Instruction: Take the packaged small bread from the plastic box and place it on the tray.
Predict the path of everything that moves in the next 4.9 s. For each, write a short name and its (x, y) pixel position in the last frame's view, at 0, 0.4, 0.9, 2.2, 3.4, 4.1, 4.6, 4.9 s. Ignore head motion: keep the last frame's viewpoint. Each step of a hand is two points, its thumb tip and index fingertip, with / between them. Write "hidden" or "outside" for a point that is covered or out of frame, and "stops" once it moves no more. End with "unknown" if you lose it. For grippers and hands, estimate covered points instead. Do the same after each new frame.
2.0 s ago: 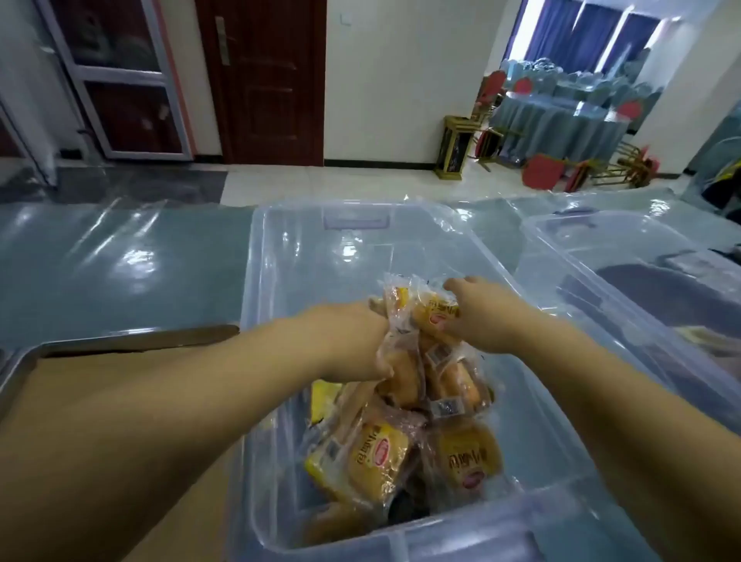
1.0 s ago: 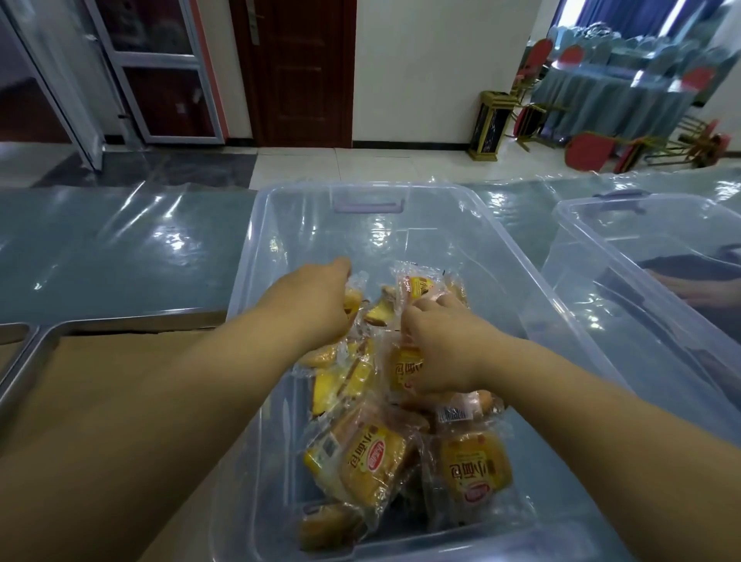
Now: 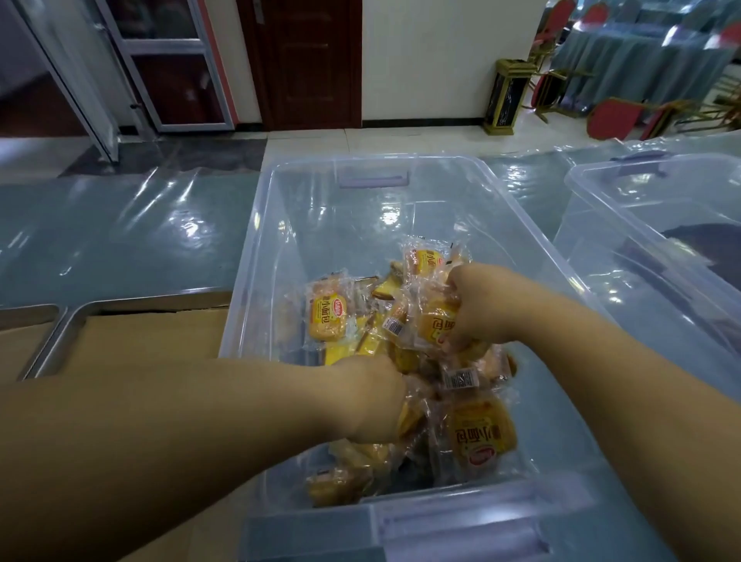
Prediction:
bunch of wrapped small breads: (433, 316) (444, 265) (212, 225) outside outside outside stops
bunch of wrapped small breads: (403, 411) (358, 317) outside outside outside outside stops
left hand: (395, 415)/(368, 407) (357, 337)/(343, 335) outside outside outside outside outside outside
right hand: (440, 346)/(448, 304) (444, 296)/(455, 246) (161, 305)/(197, 160) outside outside outside outside outside

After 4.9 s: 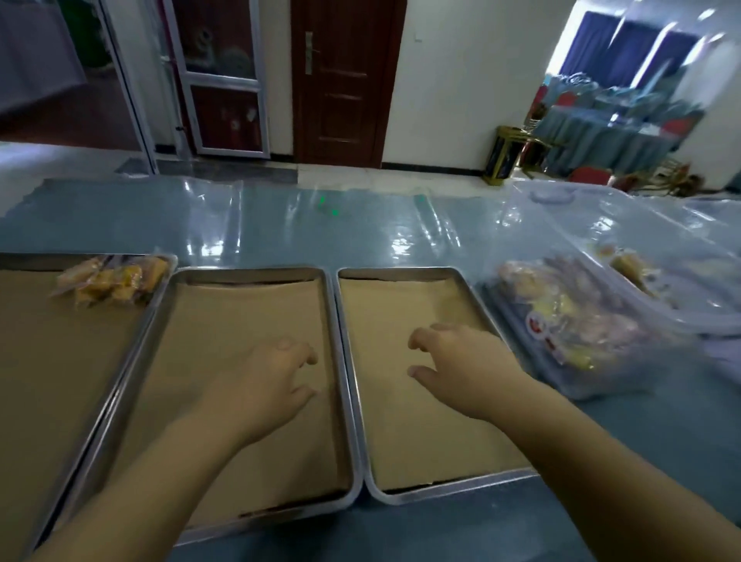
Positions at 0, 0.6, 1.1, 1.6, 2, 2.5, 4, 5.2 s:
pair of wrapped small breads: hidden hidden (558, 275) (558, 275) (538, 284) (562, 274) (624, 193) (231, 437)
pair of wrapped small breads: hidden hidden hidden (629, 269) (630, 276) (647, 273) (667, 224) (364, 400)
left hand: (322, 376)/(322, 347) (510, 306)/(492, 292) (640, 240)/(624, 231) (583, 247)/(589, 241) (536, 264)/(543, 260) (560, 252)/(561, 254) (613, 191)/(614, 192) (218, 447)/(217, 450)
right hand: (402, 359)/(403, 334) (601, 290)/(593, 275) (661, 250)/(655, 241) (633, 254)/(606, 239) (621, 273)/(600, 261) (629, 274)/(631, 258) (654, 228)/(660, 207) (354, 412)/(358, 355)

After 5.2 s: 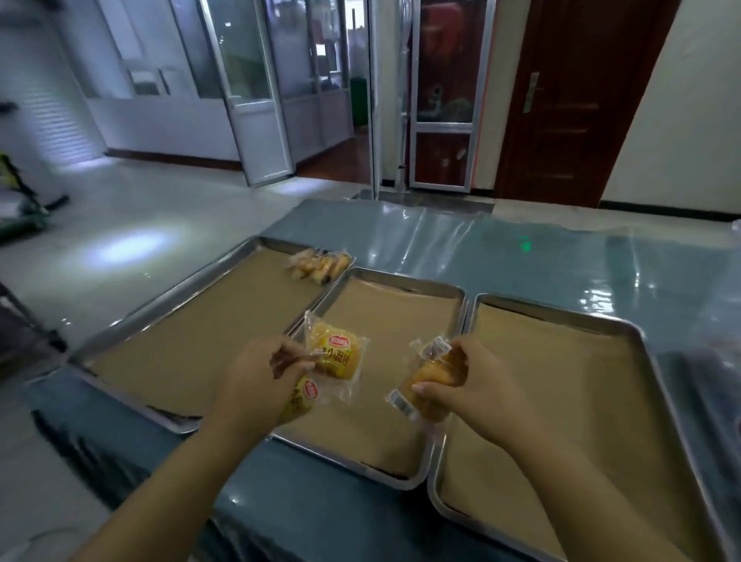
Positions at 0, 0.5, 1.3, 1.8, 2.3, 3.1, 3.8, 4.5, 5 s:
pair of wrapped small breads: (322, 364) (237, 307) (220, 262) (256, 242) (261, 252) (260, 248) (260, 248) hidden hidden
pair of wrapped small breads: (426, 386) (305, 314) (261, 267) (284, 249) (278, 253) (281, 252) (281, 252) hidden hidden
left hand: (311, 363)/(307, 361) (226, 306)/(222, 301) (216, 255)/(212, 255) (251, 230)/(247, 233) (252, 251)/(251, 241) (233, 243)/(237, 236) (300, 336)/(312, 323) (513, 387)/(514, 365) outside
right hand: (411, 389)/(434, 348) (288, 315)/(313, 297) (253, 254)/(274, 254) (280, 235)/(302, 240) (273, 251)/(288, 236) (265, 248)/(283, 236) (342, 358)/(367, 335) (625, 412)/(636, 372) outside

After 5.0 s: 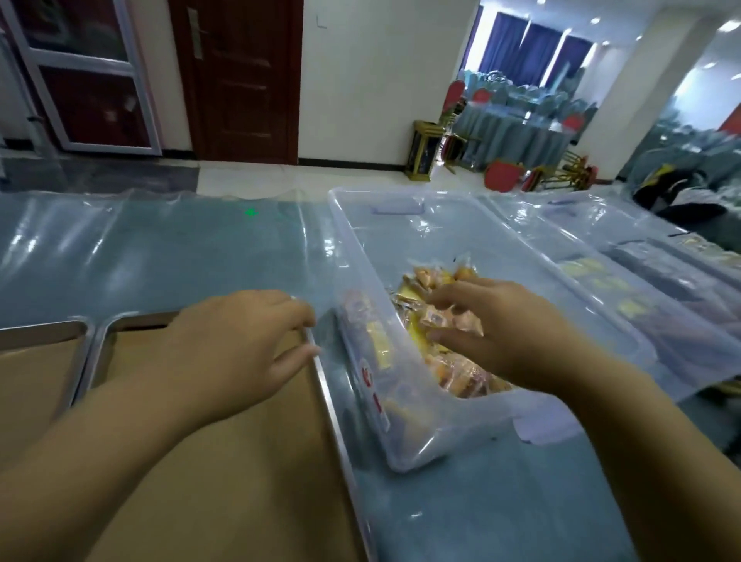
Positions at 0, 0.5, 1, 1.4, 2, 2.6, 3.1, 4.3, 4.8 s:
pair of wrapped small breads: hidden (478, 358) (437, 380) (442, 376) (438, 384) (430, 371) (444, 265) hidden outside
pair of wrapped small breads: hidden (515, 371) (515, 371) (515, 371) (517, 375) (508, 364) (493, 268) outside outside
left hand: (326, 340)/(322, 318) (477, 303)/(467, 291) (429, 364)/(433, 351) (439, 352)/(441, 342) (450, 368)/(478, 342) (440, 360)/(450, 335) (447, 259)/(430, 239) unknown
right hand: (424, 331)/(416, 297) (501, 318)/(480, 292) (490, 329)/(478, 316) (493, 322)/(486, 307) (526, 372)/(487, 349) (526, 374)/(500, 354) (495, 281)/(491, 253) outside outside

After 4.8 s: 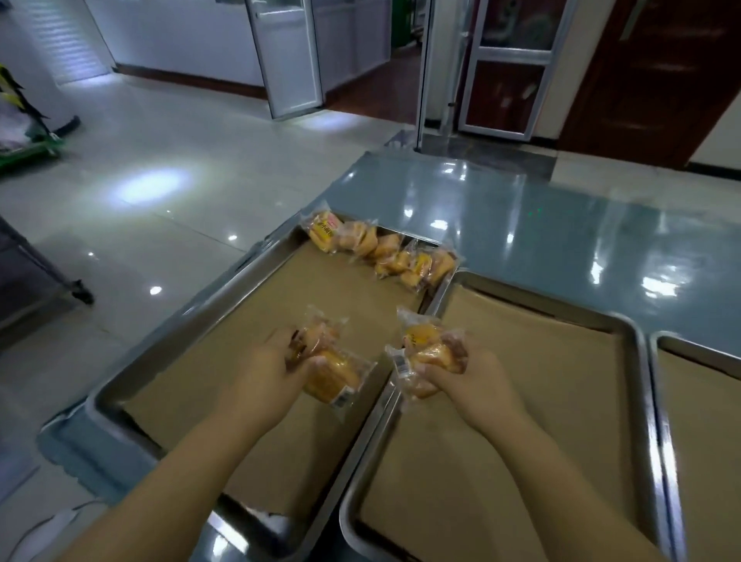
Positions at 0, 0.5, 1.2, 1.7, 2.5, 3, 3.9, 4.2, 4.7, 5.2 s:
pair of wrapped small breads: (328, 359) (343, 273) (373, 290) (376, 278) stops
pair of wrapped small breads: (426, 353) (392, 297) (404, 306) (404, 300) stops
left hand: (322, 357)/(312, 342) (342, 275)/(335, 259) (364, 310)/(378, 282) (365, 302)/(379, 272) (447, 445)/(459, 408) outside unknown
right hand: (416, 369)/(430, 349) (388, 286)/(406, 282) (396, 310)/(409, 287) (395, 298)/(414, 282) (552, 489)/(573, 438) outside unknown

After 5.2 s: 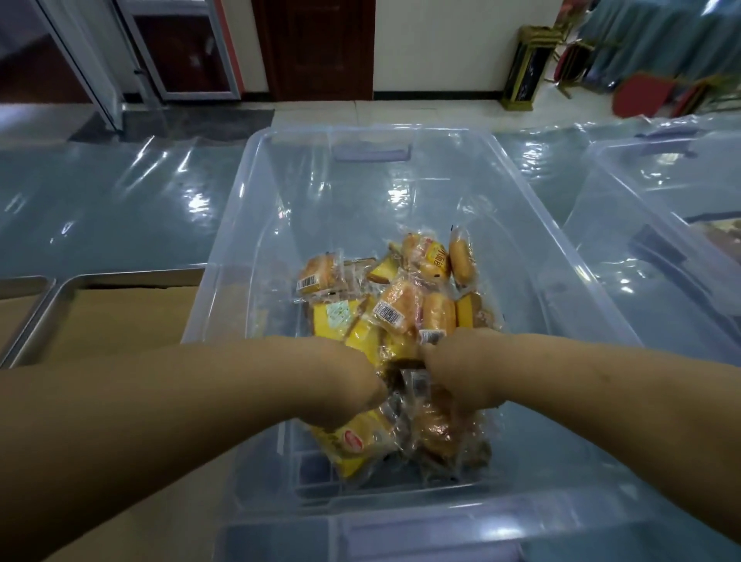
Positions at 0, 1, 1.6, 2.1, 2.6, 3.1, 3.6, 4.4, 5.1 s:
pair of wrapped small breads: (357, 438) (378, 329) (379, 296) (167, 225) hidden outside outside outside outside
bunch of wrapped small breads: (435, 400) (437, 324) (435, 306) (384, 217) outside outside outside outside outside
left hand: (339, 396)/(365, 395) (391, 301)/(397, 272) (386, 274)/(373, 263) (173, 178)/(121, 128) unknown
right hand: (452, 401)/(434, 369) (441, 339)/(432, 301) (435, 312)/(446, 286) (373, 225)/(392, 171) outside outside outside outside outside

